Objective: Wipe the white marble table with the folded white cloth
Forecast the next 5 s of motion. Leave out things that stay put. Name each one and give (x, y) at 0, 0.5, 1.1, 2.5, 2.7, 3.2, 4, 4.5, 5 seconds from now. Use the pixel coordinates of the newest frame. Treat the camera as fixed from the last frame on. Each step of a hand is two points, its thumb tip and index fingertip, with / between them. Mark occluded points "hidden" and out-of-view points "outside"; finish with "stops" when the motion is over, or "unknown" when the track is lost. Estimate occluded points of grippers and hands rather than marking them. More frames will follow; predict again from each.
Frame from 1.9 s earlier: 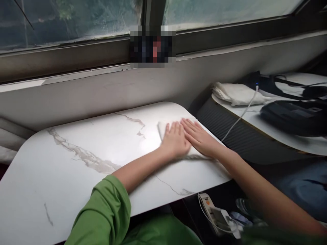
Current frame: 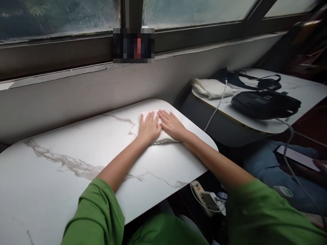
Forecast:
folded white cloth: (159, 129) (141, 117) (150, 167) (117, 188) (105, 153) (100, 154) (70, 143) (61, 205) (36, 188)
left hand: (160, 124)/(159, 115) (140, 115)/(139, 107) (149, 164)/(149, 148) (116, 179)/(115, 161) (104, 144)/(103, 135) (98, 151)/(96, 140) (64, 140)/(66, 131) (54, 200)/(58, 178) (28, 185)/(34, 168)
right hand: (161, 123)/(157, 113) (142, 115)/(138, 106) (151, 163)/(147, 145) (119, 181)/(113, 161) (104, 147)/(101, 135) (100, 153)/(97, 140) (66, 141)/(66, 131) (56, 202)/(56, 177) (28, 188)/(31, 167)

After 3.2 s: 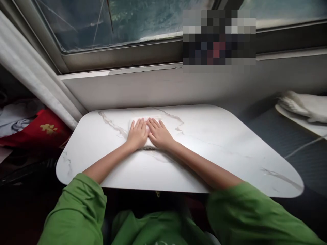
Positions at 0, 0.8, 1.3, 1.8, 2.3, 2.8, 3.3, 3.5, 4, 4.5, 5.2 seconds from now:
folded white cloth: (146, 133) (123, 119) (116, 153) (101, 139) (98, 119) (80, 167) (97, 121) (102, 119) (112, 168) (128, 121) (140, 141)
left hand: (146, 129)/(145, 122) (121, 115)/(122, 109) (114, 148)/(117, 137) (98, 134)/(101, 127) (95, 116)/(97, 111) (75, 162)/(79, 149) (93, 120)/(95, 114) (100, 117)/(101, 111) (111, 165)/(112, 147) (126, 121)/(129, 113) (139, 136)/(140, 127)
right hand: (148, 132)/(146, 122) (122, 116)/(122, 109) (114, 150)/(115, 136) (98, 136)/(100, 125) (96, 117)/(98, 109) (75, 165)/(78, 148) (93, 120)/(95, 113) (100, 117)/(102, 110) (112, 166)/(109, 149) (129, 120)/(127, 113) (141, 137)/(139, 126)

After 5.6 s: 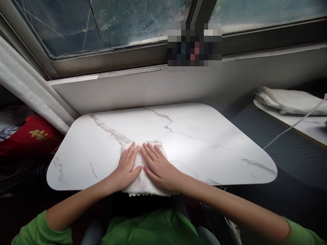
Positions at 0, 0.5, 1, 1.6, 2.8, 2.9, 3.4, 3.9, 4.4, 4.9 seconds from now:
folded white cloth: (144, 169) (139, 117) (142, 127) (161, 152) (170, 161) (169, 152) (166, 114) (193, 158) (203, 154) (190, 117)
left hand: (140, 165)/(141, 146) (137, 112)/(139, 106) (140, 123)/(140, 116) (158, 146)/(159, 133) (169, 157)/(170, 142) (167, 146)/(168, 134) (165, 111)/(166, 104) (197, 155)/(195, 141) (206, 151)/(204, 137) (195, 111)/(191, 104)
right hand: (144, 166)/(138, 149) (139, 114)/(138, 108) (143, 124)/(142, 115) (158, 147)/(157, 134) (171, 159)/(165, 140) (169, 148)/(164, 132) (167, 109)/(165, 104) (197, 155)/(192, 138) (207, 150)/(201, 134) (194, 110)/(187, 104)

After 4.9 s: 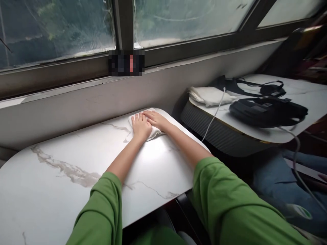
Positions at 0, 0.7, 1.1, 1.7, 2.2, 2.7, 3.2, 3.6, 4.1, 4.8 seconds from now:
folded white cloth: (146, 126) (174, 159) (179, 137) (154, 118) (155, 187) (122, 133) (114, 137) (106, 202) (83, 146) (75, 189)
left hand: (147, 120)/(144, 113) (178, 156)/(170, 141) (181, 133)/(176, 123) (155, 115)/(153, 108) (160, 186)/(159, 164) (122, 132)/(121, 123) (115, 137)/(113, 128) (107, 199)/(106, 175) (81, 143)/(80, 135) (72, 184)/(74, 167)
right hand: (147, 118)/(142, 113) (177, 152)/(167, 139) (181, 131)/(172, 122) (157, 114)/(152, 108) (158, 182)/(153, 160) (124, 130)/(120, 123) (115, 132)/(112, 126) (108, 195)/(102, 174) (82, 146)/(81, 135) (73, 190)/(72, 171)

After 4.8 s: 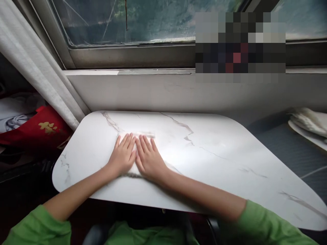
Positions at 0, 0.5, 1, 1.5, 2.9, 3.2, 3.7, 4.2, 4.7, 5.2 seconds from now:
folded white cloth: (135, 154) (114, 142) (108, 122) (81, 169) (111, 164) (125, 120) (130, 148) (144, 150) (150, 119) (174, 169)
left hand: (134, 149)/(136, 137) (111, 138)/(114, 129) (106, 120)/(108, 113) (77, 167)/(82, 151) (110, 156)/(115, 142) (122, 117)/(124, 111) (128, 146)/(130, 134) (143, 144)/(146, 133) (150, 117)/(151, 111) (175, 164)/(175, 149)
right hand: (136, 154)/(135, 139) (111, 144)/(113, 130) (106, 122)/(109, 113) (75, 175)/(78, 154) (111, 163)/(112, 143) (124, 116)/(125, 110) (130, 145)/(129, 133) (145, 144)/(145, 131) (153, 118)/(152, 110) (176, 168)/(173, 149)

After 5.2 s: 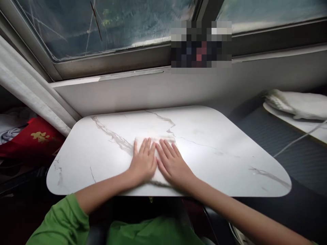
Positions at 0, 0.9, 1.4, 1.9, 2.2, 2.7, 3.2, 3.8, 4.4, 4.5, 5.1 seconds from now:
folded white cloth: (156, 161) (165, 118) (190, 173) (182, 112) (190, 127) (222, 158) (212, 117) (252, 175) (195, 113) (194, 113) (198, 164)
left hand: (156, 156)/(157, 143) (165, 117)/(164, 110) (192, 176)/(190, 155) (181, 110)/(180, 103) (191, 125)/(187, 115) (230, 161)/(222, 142) (217, 117)/(215, 107) (263, 182)/(254, 156) (197, 108)/(197, 103) (195, 107)/(195, 103) (201, 162)/(201, 147)
right hand: (157, 159)/(154, 143) (167, 116)/(165, 109) (195, 172)/(194, 152) (184, 109)/(180, 103) (192, 123)/(186, 115) (228, 152)/(217, 138) (217, 114)/(211, 107) (260, 176)/(252, 155) (200, 109)/(195, 103) (198, 108)/(194, 102) (201, 162)/(201, 142)

